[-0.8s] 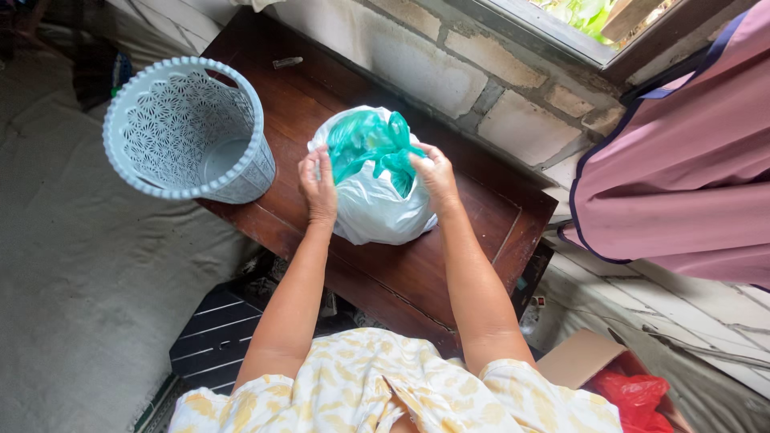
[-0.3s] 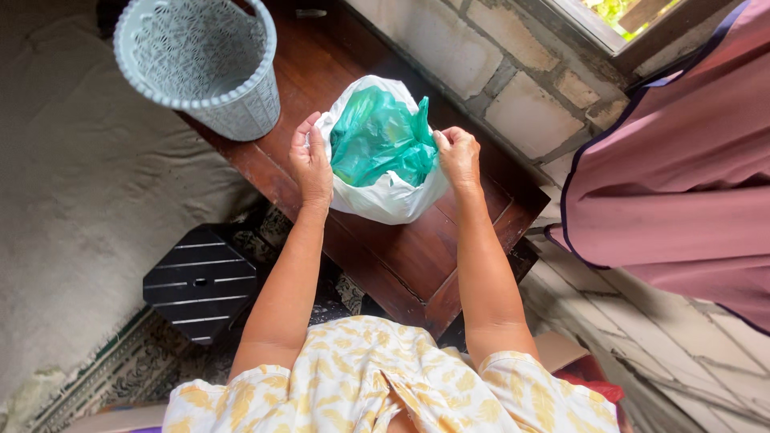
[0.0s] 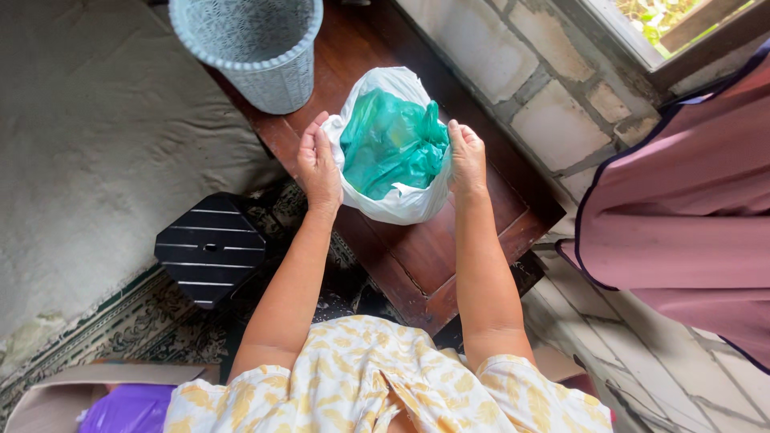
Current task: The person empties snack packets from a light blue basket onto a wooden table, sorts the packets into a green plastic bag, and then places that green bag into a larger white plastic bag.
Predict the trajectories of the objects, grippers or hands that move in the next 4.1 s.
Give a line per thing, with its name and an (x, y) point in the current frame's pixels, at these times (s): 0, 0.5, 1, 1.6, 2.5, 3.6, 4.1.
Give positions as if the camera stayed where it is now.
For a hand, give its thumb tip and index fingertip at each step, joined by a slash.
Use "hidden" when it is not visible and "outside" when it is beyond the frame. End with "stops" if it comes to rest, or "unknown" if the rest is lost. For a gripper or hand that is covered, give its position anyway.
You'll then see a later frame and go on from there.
white plastic bag with green bag inside: (392, 147) (321, 185) (241, 236) (166, 288) (120, 408) outside outside
left hand: (320, 131)/(327, 116) (240, 170)/(253, 154) (173, 230)/(166, 215) (98, 322)/(72, 315) outside outside outside
right hand: (451, 123)/(445, 133) (373, 147)/(368, 157) (279, 201)/(287, 200) (192, 238)/(197, 228) (107, 346)/(110, 332) outside outside

